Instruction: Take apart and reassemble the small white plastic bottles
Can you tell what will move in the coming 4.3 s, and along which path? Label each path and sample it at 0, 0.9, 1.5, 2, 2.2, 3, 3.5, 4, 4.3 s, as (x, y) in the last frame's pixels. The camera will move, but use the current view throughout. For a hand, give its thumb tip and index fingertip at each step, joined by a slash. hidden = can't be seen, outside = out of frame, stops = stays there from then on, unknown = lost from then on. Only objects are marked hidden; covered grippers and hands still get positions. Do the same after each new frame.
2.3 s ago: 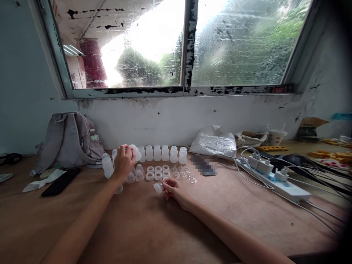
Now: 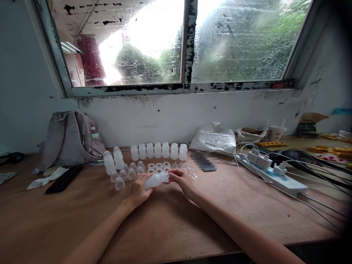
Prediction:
frosted white plastic bottle: (153, 181) (154, 185) (154, 183) (157, 184) (160, 187) (168, 178) (172, 185) (171, 189) (172, 190)
white collar with clear nipple: (166, 177) (165, 180) (164, 179) (166, 179) (168, 177) (171, 165) (161, 177) (158, 182) (158, 185)
clear dome cap: (119, 183) (119, 183) (119, 183) (119, 183) (119, 183) (120, 183) (142, 172) (151, 181) (153, 183)
left hand: (153, 187)/(155, 175) (155, 190)/(157, 177) (156, 190)/(157, 177) (157, 189)/(156, 175) (154, 185)/(152, 170) (125, 182)/(124, 178) (142, 170)/(142, 165) (151, 180)/(151, 174) (153, 184)/(154, 177)
right hand: (170, 173)/(169, 173) (166, 181)/(163, 179) (166, 181)/(163, 175) (166, 177)/(167, 180) (165, 183)/(162, 176) (171, 173)/(169, 165) (168, 178)/(165, 174) (165, 185)/(163, 180) (168, 180)/(165, 182)

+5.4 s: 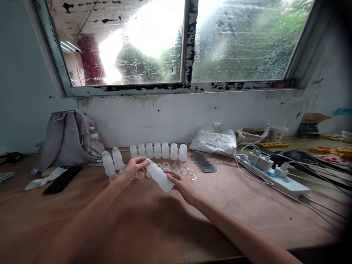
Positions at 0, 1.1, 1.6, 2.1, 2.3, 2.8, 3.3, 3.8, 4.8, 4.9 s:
frosted white plastic bottle: (162, 179) (126, 155) stops
white collar with clear nipple: (151, 167) hidden hidden (125, 148) stops
clear dome cap: (148, 164) hidden hidden (124, 145) stops
white screw collar ring: (167, 173) (166, 178) (167, 178) (164, 183) (156, 190) (158, 193) (155, 189) (153, 193) (156, 191) (158, 189)
clear silicone nipple: hidden (176, 169) (176, 169) (176, 169) (176, 170) (176, 171) (166, 180) (153, 192) (155, 189) (156, 187)
left hand: (149, 161)/(150, 160) (126, 147)/(123, 144) (127, 147)/(125, 146) (143, 161)/(143, 157) (158, 193)/(159, 187) (159, 199)/(159, 190) (157, 194)/(157, 185) (157, 200)/(155, 190) (154, 185)/(155, 184) (152, 184)/(154, 182)
right hand: (168, 175)/(164, 172) (169, 179)/(168, 177) (172, 179)/(169, 177) (171, 187)/(164, 183) (173, 180)/(167, 174) (176, 171)/(177, 170) unknown

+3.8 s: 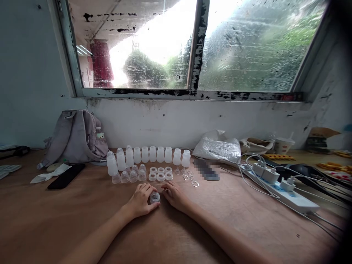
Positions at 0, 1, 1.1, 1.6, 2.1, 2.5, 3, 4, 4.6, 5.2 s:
frosted white plastic bottle: (137, 155) (137, 155) (137, 155) (137, 155) (137, 155) (137, 155) (137, 155) (145, 159) (157, 184) (159, 188)
white screw collar ring: (155, 197) (158, 196) (160, 193) (165, 189) (167, 190) (165, 190) (167, 192) (168, 193) (163, 171) (160, 177)
clear silicone nipple: (156, 196) (158, 193) (159, 192) (163, 187) (164, 191) (163, 190) hidden hidden (162, 168) (160, 171)
left hand: (159, 205)/(158, 195) (157, 189)/(157, 189) (155, 188)/(157, 186) (158, 208)/(164, 192) (160, 206)/(165, 193) (157, 197)/(162, 192) (149, 183)/(152, 179) (144, 154)/(145, 152) (162, 183)/(159, 173) (166, 193)/(165, 178)
right hand: (165, 192)/(161, 190) (164, 196)/(162, 194) (164, 194)/(164, 192) (168, 191)/(168, 186) (170, 192)/(168, 187) (171, 192)/(166, 187) (172, 194)/(168, 191) (167, 195)/(167, 191) (164, 169)/(162, 164) (162, 176)/(159, 171)

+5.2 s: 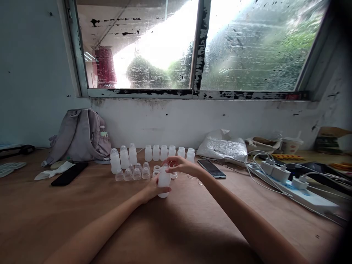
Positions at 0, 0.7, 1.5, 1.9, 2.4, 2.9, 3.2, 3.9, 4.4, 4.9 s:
frosted white plastic bottle: (163, 184) (160, 183) (161, 184) (160, 186) (159, 183) (160, 179) (160, 181) (174, 184) stops
clear silicone nipple: (165, 165) (168, 165) (169, 167) (168, 168) (165, 165) (162, 164) (161, 165) (157, 169) stops
clear dome cap: (146, 174) (146, 174) (146, 174) (146, 174) (146, 174) (146, 174) (146, 174) (148, 168) (151, 172) (153, 171)
left hand: (171, 189)/(169, 175) (164, 182)/(167, 179) (164, 184)/(170, 181) (165, 185)/(168, 183) (162, 178)/(166, 179) (166, 180)/(162, 169) (163, 183)/(162, 172) (147, 168)/(148, 161) (150, 168)/(150, 165) (153, 169)/(154, 167)
right hand: (167, 171)/(164, 166) (171, 164)/(168, 163) (172, 165)/(176, 169) (169, 165)/(178, 170) (165, 166)/(160, 168) (162, 166)/(159, 165) (160, 169)/(157, 167) (160, 180)/(161, 170) (158, 186)/(161, 173) (165, 166)/(164, 172)

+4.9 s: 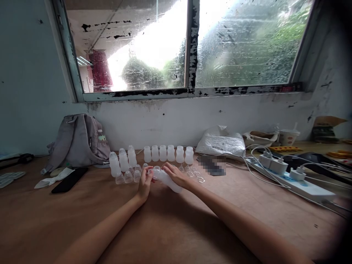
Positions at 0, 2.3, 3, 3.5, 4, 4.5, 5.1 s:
frosted white plastic bottle: (171, 182) (181, 185) (143, 152) (140, 156) stops
white screw collar ring: (159, 174) (181, 171) (142, 143) (140, 146) (139, 148) stops
clear dome cap: (152, 172) (180, 166) hidden hidden (139, 145) stops
white screw collar ring: (156, 175) (156, 175) (156, 175) (156, 175) (156, 175) (157, 179) (163, 184)
clear silicone nipple: hidden hidden (191, 174) (191, 174) (191, 174) (188, 170) (168, 188)
left hand: (152, 171)/(153, 168) (189, 172)/(189, 165) (146, 141)/(144, 138) (141, 146)/(139, 145) (157, 159)/(157, 153) (158, 182)/(159, 179) (161, 190)/(163, 180)

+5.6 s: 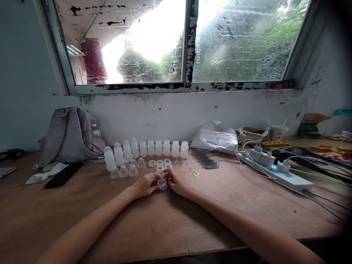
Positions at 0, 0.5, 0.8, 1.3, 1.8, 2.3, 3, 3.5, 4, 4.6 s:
frosted white plastic bottle: (143, 148) (143, 148) (143, 148) (143, 148) (143, 148) (144, 149) (153, 166) (157, 175) (161, 181) (163, 184)
white screw collar ring: (162, 183) (164, 183) (162, 181) (164, 178) (164, 180) (167, 179) (169, 176) (169, 172) (168, 164) (161, 170)
clear silicone nipple: (163, 181) (163, 181) (161, 180) (162, 177) (162, 179) (166, 180) (167, 176) (169, 170) (169, 160) (161, 164)
left hand: (161, 188)/(162, 180) (163, 186)/(163, 182) (160, 176)/(162, 175) (159, 184)/(164, 175) (160, 186)/(164, 179) (145, 148)/(144, 142) (151, 157)/(153, 155) (162, 180)/(158, 167) (167, 189)/(164, 175) (168, 192)/(165, 180)
right hand: (172, 182)/(163, 174) (171, 184)/(161, 177) (165, 180)/(163, 178) (165, 179)/(165, 173) (167, 179)/(165, 173) (167, 177)/(165, 176) (170, 173)/(165, 170) (166, 176)/(166, 167) (172, 162)/(168, 162) (166, 172)/(159, 165)

